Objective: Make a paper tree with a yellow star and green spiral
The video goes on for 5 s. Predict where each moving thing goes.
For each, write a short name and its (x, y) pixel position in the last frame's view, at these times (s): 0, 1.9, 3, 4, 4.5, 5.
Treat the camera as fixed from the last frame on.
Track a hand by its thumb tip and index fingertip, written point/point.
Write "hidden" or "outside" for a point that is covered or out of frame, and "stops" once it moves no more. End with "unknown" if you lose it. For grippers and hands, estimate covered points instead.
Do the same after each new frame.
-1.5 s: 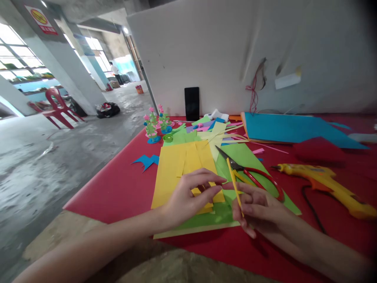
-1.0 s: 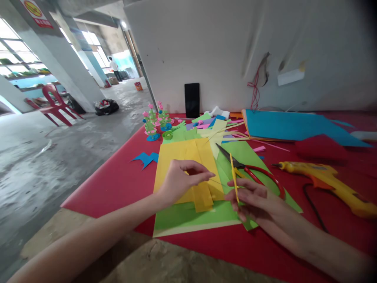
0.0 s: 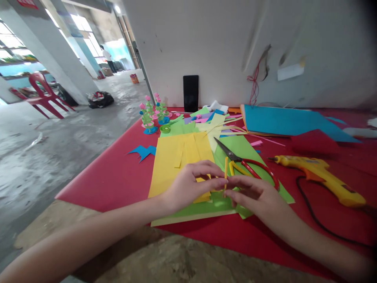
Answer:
thin yellow rolled paper stick: (226, 176) (216, 152) (237, 165) (239, 159) (274, 164) (264, 170)
pale yellow paper star: hidden hidden (221, 144) (227, 158) (224, 153) (225, 158)
right hand: (226, 191)/(222, 186) (213, 144)/(214, 147) (231, 160)/(233, 162) (233, 155)/(235, 156) (237, 157)/(239, 151) (239, 160)/(234, 159)

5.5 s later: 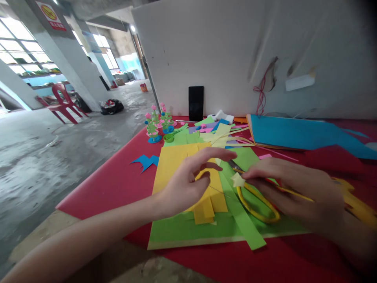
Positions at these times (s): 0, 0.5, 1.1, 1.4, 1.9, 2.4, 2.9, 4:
thin yellow rolled paper stick: (283, 189) (276, 192) (263, 187) (263, 188) (268, 181) (265, 178) (247, 173) (238, 199)
pale yellow paper star: (238, 181) (236, 185) (230, 183) (228, 185) (231, 180) (228, 173) (227, 172) (213, 183)
left hand: (216, 173)/(240, 155) (238, 197)/(245, 177) (235, 195)/(236, 172) (238, 196)/(237, 177) (238, 192)/(234, 176) (231, 180)/(230, 171) (230, 185)/(227, 170) (218, 170)/(231, 171)
right hand: (250, 179)/(245, 180) (250, 183)/(245, 180) (233, 187)/(233, 187) (233, 188)/(230, 186) (235, 179)/(234, 185) (236, 177)/(236, 178) (237, 182)/(236, 178) (234, 198)/(226, 206)

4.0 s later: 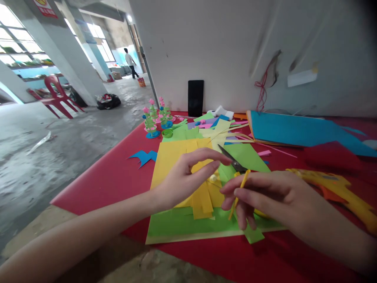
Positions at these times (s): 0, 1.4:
left hand: (218, 165)/(232, 166) (235, 164)/(256, 178)
right hand: (234, 193)/(226, 201) (232, 199)/(227, 215)

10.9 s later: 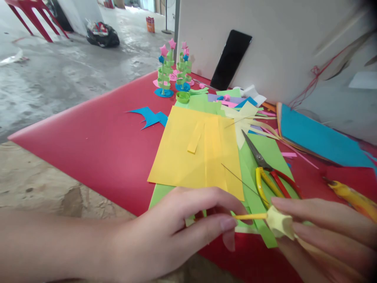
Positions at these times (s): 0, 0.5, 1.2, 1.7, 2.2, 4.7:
thin yellow rolled paper stick: (244, 217) (244, 222) (245, 224) (245, 223) (244, 222) (229, 186)
pale yellow paper star: hidden hidden (280, 230) (284, 232) (283, 231) (246, 178)
left hand: (231, 221)/(251, 228) (234, 222)/(250, 233) (231, 223)/(253, 232) (232, 221)/(252, 234) (231, 221)/(251, 235) (226, 189)/(240, 200)

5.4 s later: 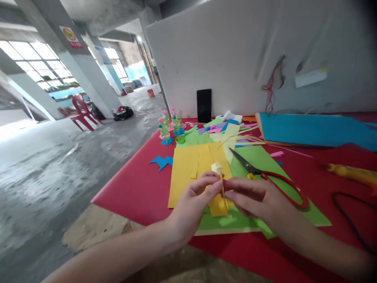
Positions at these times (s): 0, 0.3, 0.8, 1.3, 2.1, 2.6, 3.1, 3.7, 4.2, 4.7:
thin yellow rolled paper stick: (223, 188) (242, 177) (251, 187) (247, 187) (246, 188) (246, 184) (248, 184) (246, 184) (242, 180) (253, 171)
pale yellow paper star: (217, 168) (232, 156) (237, 155) (236, 157) (236, 161) (238, 159) (235, 158) (244, 153) (240, 161) (238, 155)
left hand: (221, 181)/(228, 189) (240, 174)/(249, 168) (225, 151)/(243, 131) (228, 160)/(247, 145) (228, 157)/(239, 134) (230, 155)/(244, 141) (232, 157)/(244, 139) (235, 169)/(242, 167) (237, 172)/(239, 170) (226, 155)/(233, 144)
right hand: (224, 191)/(219, 192) (240, 186)/(235, 187) (246, 190)/(249, 195) (245, 191)/(245, 194) (243, 193)/(244, 196) (243, 187)/(243, 192) (243, 187)/(244, 188) (244, 177)/(233, 176) (237, 178)/(230, 181) (255, 176)/(244, 168)

